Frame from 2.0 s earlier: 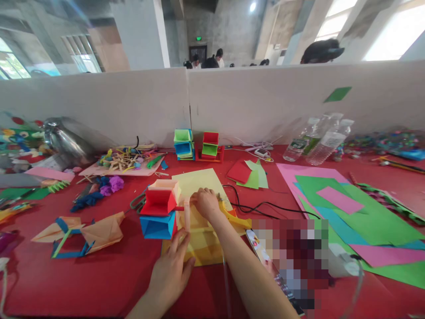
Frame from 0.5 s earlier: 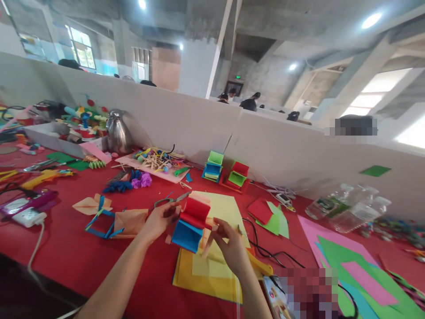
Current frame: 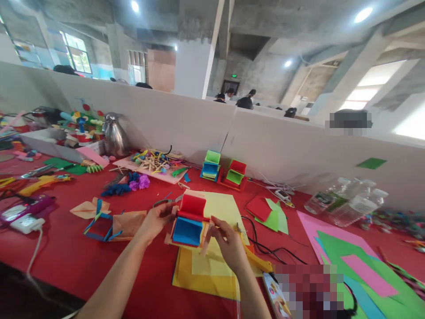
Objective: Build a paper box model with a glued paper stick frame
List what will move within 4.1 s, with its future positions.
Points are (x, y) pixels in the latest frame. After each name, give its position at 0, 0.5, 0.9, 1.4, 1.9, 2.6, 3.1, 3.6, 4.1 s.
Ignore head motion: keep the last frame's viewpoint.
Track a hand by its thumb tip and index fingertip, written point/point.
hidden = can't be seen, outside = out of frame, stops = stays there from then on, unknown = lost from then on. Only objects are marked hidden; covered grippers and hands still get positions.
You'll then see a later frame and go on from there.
multicolored paper box model with stick frame: (190, 222) (190, 222) (188, 222) (190, 221) (191, 222) (201, 214) (196, 214) (191, 217) (188, 222)
left hand: (178, 213)/(179, 203) (179, 213)/(179, 204) (176, 206)/(175, 200) (178, 207)/(177, 210) (180, 204)/(177, 207) (191, 198)/(189, 197) (185, 200)/(183, 198) (182, 200)/(181, 198) (158, 213)/(155, 206)
right hand: (213, 226)/(209, 218) (211, 225)/(208, 218) (208, 223)/(207, 217) (209, 223)/(208, 217) (209, 221)/(209, 216) (218, 216)/(218, 212) (213, 216)/(213, 212) (208, 220)/(208, 218) (205, 224)/(205, 221)

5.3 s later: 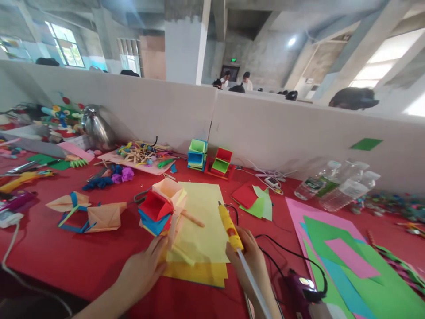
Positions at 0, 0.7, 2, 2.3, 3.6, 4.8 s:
multicolored paper box model with stick frame: (166, 211) (162, 219) (159, 219) (159, 217) (165, 215) (166, 214)
yellow hot glue gun: (230, 230) hidden (165, 260) (166, 258) (196, 263) (197, 262)
left hand: (160, 261)/(167, 239) (146, 254)/(150, 248) (140, 263)/(132, 274) (134, 253)/(136, 250) (157, 252)/(157, 251) (163, 265)/(171, 265)

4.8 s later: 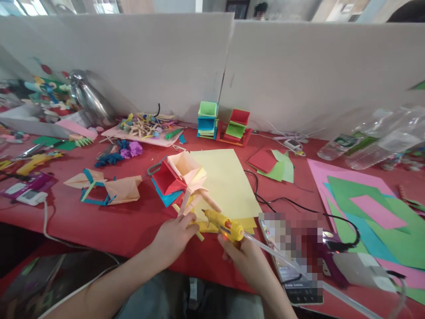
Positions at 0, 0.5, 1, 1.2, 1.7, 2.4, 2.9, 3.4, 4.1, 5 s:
multicolored paper box model with stick frame: (184, 184) (184, 184) (185, 185) (185, 185) (181, 181) (178, 187) stops
yellow hot glue gun: (224, 226) (212, 219) (222, 216) (225, 219) (210, 220) (193, 219) (192, 221) (193, 221) (194, 222) (198, 225)
left hand: (188, 229)/(196, 229) (189, 231)/(199, 224) (194, 239)/(202, 234) (197, 237)/(201, 233) (187, 234)/(197, 228) (175, 245)/(184, 237) (173, 246)/(183, 240) (174, 246)/(183, 240) (174, 248)/(183, 242) (174, 250)/(185, 243)
right hand: (220, 234)/(220, 241) (207, 225)/(210, 239) (216, 222)/(220, 237) (218, 224)/(221, 235) (206, 225)/(208, 243) (190, 224)/(194, 243) (188, 228)/(193, 243) (189, 230)/(195, 244) (190, 231)/(195, 244) (192, 231)/(195, 244)

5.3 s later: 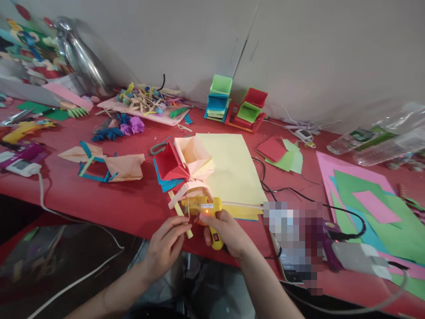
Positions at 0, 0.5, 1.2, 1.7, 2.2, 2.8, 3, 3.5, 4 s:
yellow hot glue gun: (205, 207) (227, 210) (254, 215) (245, 214) (238, 213) (243, 212) (243, 213) (240, 214) (221, 208)
left hand: (180, 232)/(192, 226) (183, 232)/(194, 224) (207, 220)/(215, 211) (206, 213)/(210, 210) (198, 219)/(211, 213) (205, 216)/(207, 203) (204, 211)/(205, 206) (200, 207)/(203, 200) (197, 208)/(203, 200)
right hand: (199, 213)/(201, 226) (221, 213)/(213, 219) (251, 220)/(240, 221) (237, 219)/(231, 226) (231, 218)/(237, 242) (234, 218)/(231, 223) (235, 219)/(233, 226) (231, 220)/(233, 233) (217, 216)/(216, 222)

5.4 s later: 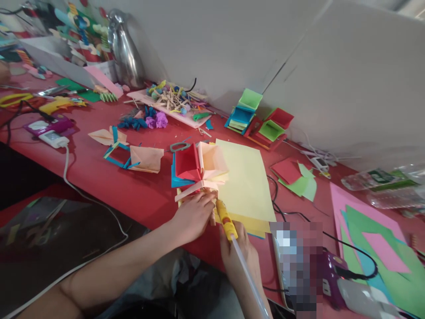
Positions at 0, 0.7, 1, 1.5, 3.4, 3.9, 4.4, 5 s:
multicolored paper box model with stick frame: (199, 172) (196, 171) (201, 175) (201, 175) (199, 192) stops
yellow hot glue gun: (226, 222) (283, 205) (273, 194) stops
left hand: (207, 213)/(216, 205) (206, 220)/(216, 215) (150, 189)/(154, 174) (169, 154)/(175, 151) unknown
right hand: (226, 232)/(226, 230) (275, 213)/(293, 197) (272, 207)/(286, 191) (286, 202)/(287, 182) (227, 210)/(228, 205) (223, 199)/(222, 198) (223, 199)/(220, 196) (223, 198)/(223, 193)

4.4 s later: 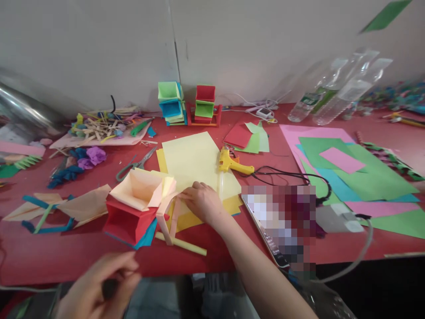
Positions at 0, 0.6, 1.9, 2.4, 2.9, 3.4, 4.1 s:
left hand: (141, 273)/(144, 256) (173, 240)/(167, 238) (163, 236)/(159, 227) (151, 252)/(144, 252) (158, 237)/(156, 238) (135, 248)/(141, 236) (137, 236)/(140, 220)
right hand: (185, 198)/(184, 195) (184, 198)/(185, 191) (188, 196)/(183, 192) (179, 251)/(177, 234) (180, 245)/(173, 238) (178, 246)/(174, 233) (192, 222)/(188, 219)

